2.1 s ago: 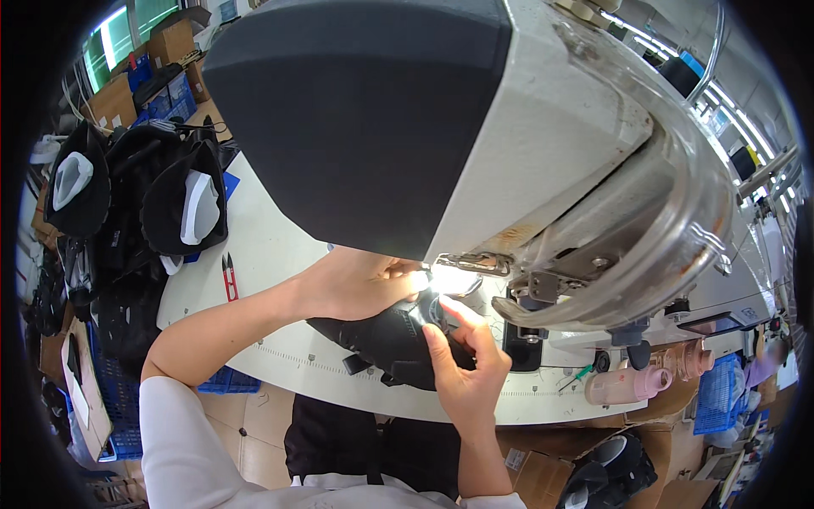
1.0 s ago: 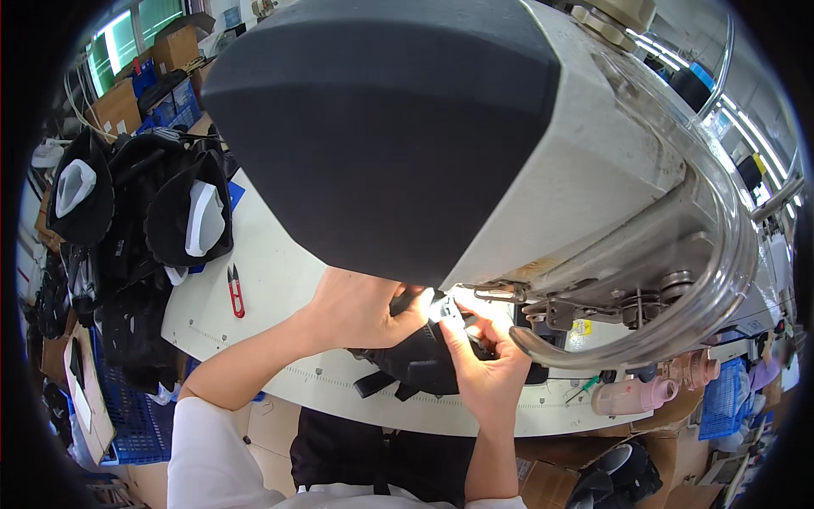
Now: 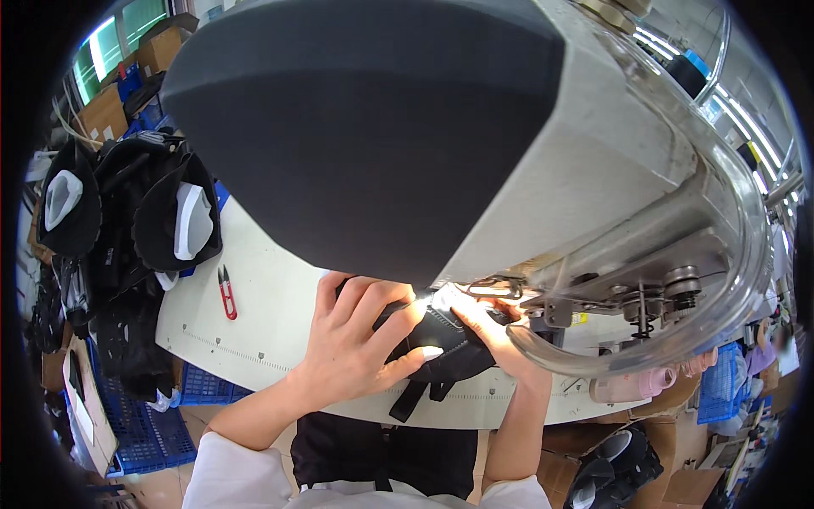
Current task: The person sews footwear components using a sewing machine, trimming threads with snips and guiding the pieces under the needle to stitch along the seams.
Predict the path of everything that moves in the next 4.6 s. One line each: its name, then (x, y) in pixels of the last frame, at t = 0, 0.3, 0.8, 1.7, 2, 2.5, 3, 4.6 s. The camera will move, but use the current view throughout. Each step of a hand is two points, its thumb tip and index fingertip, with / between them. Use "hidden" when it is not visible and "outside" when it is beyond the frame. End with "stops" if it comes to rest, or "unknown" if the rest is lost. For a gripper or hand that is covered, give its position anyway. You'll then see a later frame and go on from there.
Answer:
black boot upper with strap: (439, 346) (441, 345) (426, 345) (405, 317) (404, 312) (399, 327) (398, 331) (394, 314)
left hand: (421, 349)/(405, 315) (429, 356)/(415, 319) (415, 333)/(403, 297) (463, 371)/(462, 324) (425, 352)/(454, 331) (397, 339)/(438, 320) (383, 336)/(429, 317) (435, 349)/(449, 323)
right hand: (462, 308)/(467, 297) (465, 303)/(466, 289) (454, 299)/(457, 291) (494, 310)/(491, 306) unknown

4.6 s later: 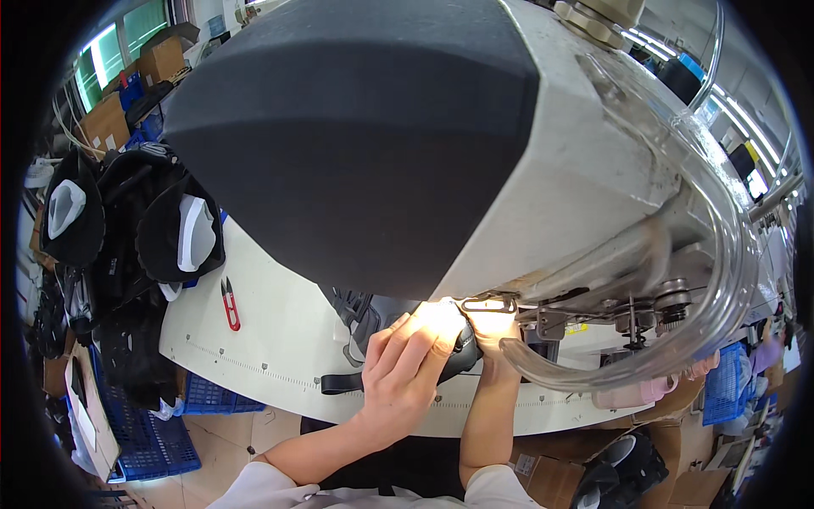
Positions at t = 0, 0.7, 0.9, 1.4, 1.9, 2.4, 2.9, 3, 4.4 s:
black boot upper with strap: (394, 324) (411, 336) (406, 332) (397, 324) (404, 330) (407, 333) (404, 330) (404, 331) (407, 348)
left hand: (434, 359)/(448, 333) (403, 353)/(439, 322) (387, 332)/(423, 308) (379, 316)/(414, 298) (384, 315)/(404, 297) (381, 324)/(401, 301) (378, 320)/(396, 291) (378, 321)/(396, 293) (388, 338)/(409, 320)
right hand: (467, 298)/(476, 291) (456, 299)/(468, 296) (455, 301)/(469, 298) (453, 303)/(470, 306) (453, 310)/(465, 313) (452, 311)/(464, 321) unknown

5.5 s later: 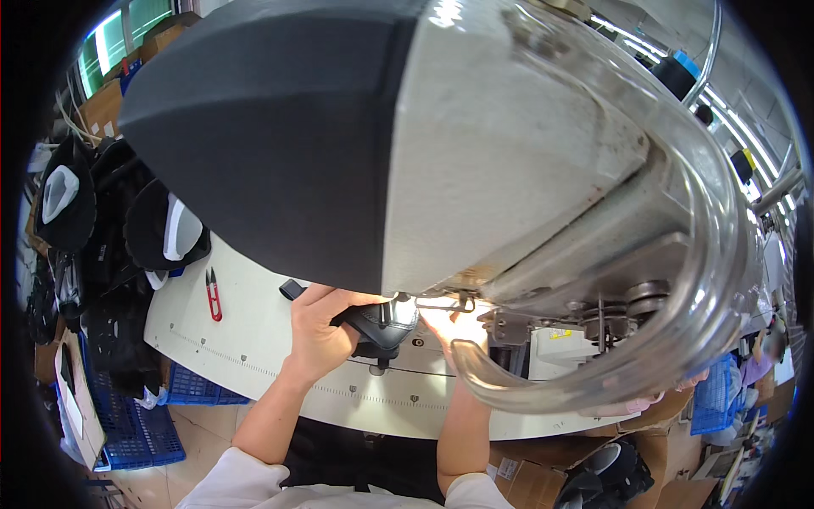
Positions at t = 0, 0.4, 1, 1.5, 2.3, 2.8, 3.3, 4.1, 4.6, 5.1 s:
black boot upper with strap: (379, 327) (379, 323) (380, 318) (380, 310) (275, 283) (342, 419) (363, 384) (361, 383) (360, 369) (363, 365)
left hand: (370, 313)/(379, 294) (361, 311)/(379, 291) (355, 307)/(376, 282) (358, 301)/(382, 274) (232, 243)/(227, 204) (328, 318)/(349, 314) unknown
right hand: (425, 299)/(440, 295) (432, 305)/(447, 299) (434, 301)/(447, 291) (440, 287)/(448, 279) (319, 347)/(308, 334) (358, 382)/(377, 375) (410, 337)/(417, 335) (410, 337)/(418, 332) (412, 331)/(426, 326) (421, 324)/(433, 318)

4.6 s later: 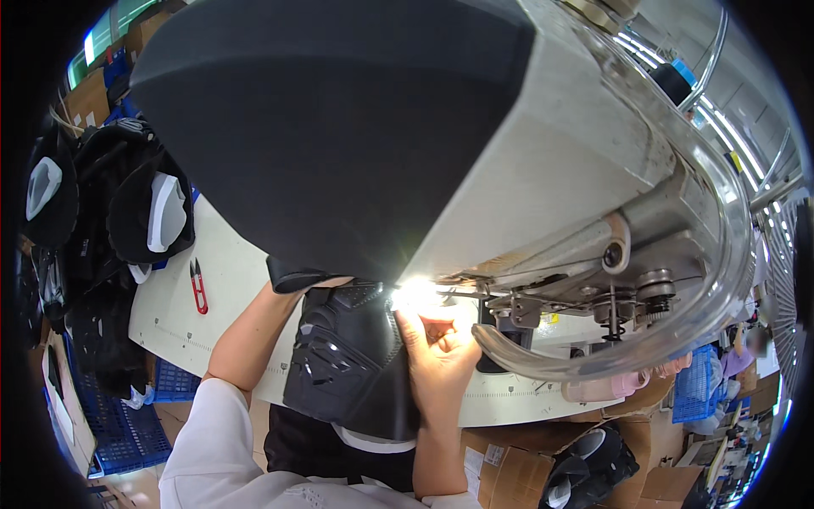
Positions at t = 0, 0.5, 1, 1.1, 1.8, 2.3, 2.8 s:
black boot upper with strap: (352, 359) (356, 355) (366, 363) (381, 390) (425, 402) stops
red thread snips: (198, 288) (198, 288) (198, 288) (198, 288) (298, 389) (309, 403) (326, 428)
right hand: (403, 318)/(417, 313) (412, 311)/(424, 306) (382, 352)/(413, 326) (382, 396)/(418, 356) (396, 433)/(404, 399) (381, 441)/(386, 414) (371, 446)/(375, 439)

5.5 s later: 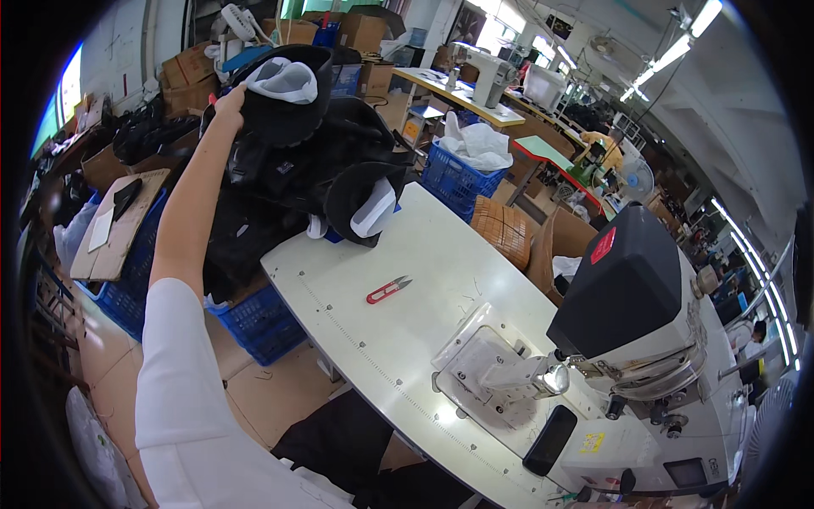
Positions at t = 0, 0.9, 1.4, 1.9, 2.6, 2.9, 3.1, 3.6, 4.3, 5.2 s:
black boot upper with strap: (280, 99) (487, 367) (572, 377) (546, 392) (561, 381) (567, 374) (560, 377) (567, 378) (571, 388) (555, 380)
left hand: (246, 82)/(230, 101) (342, 373)/(355, 369) (506, 354)/(509, 349) unknown
right hand: outside (511, 382)/(484, 381) (504, 404)/(503, 394) (497, 405)/(500, 395) (504, 404)/(507, 404) (512, 404)/(509, 411) (516, 406)/(513, 407) (526, 402)/(526, 401) (529, 413)/(542, 403) (526, 396)/(523, 398)

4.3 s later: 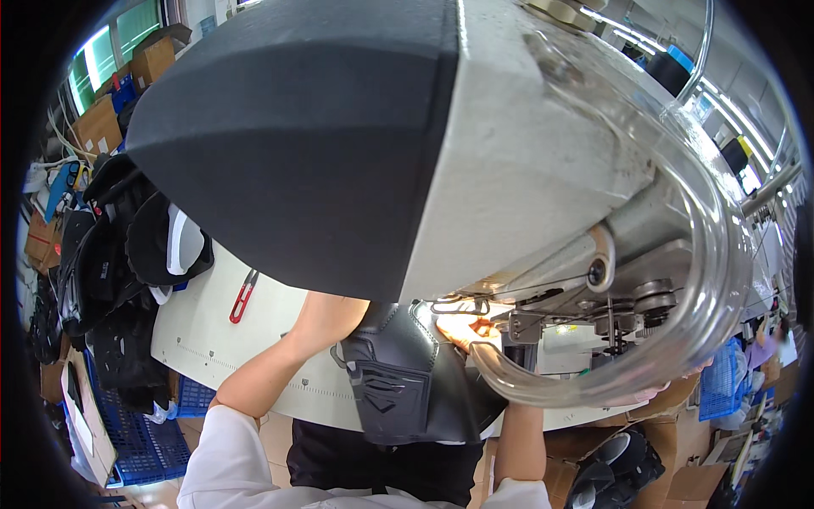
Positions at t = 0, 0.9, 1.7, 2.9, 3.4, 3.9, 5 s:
black boot upper with strap: (417, 375) (397, 369) (381, 360) (368, 358) (365, 356) (375, 355) (400, 358)
left hand: (371, 279)/(379, 276) (382, 261)/(388, 251) (348, 422)/(327, 352) (344, 342)/(318, 293) (342, 334)/(318, 284) (354, 362)/(332, 311) (399, 387)/(375, 349)
right hand: (461, 339)/(473, 314) (442, 323)/(441, 326) (437, 326)/(444, 334) (411, 346)/(437, 320) (409, 341)/(434, 318) (420, 346)/(443, 320) (447, 326)/(457, 305)

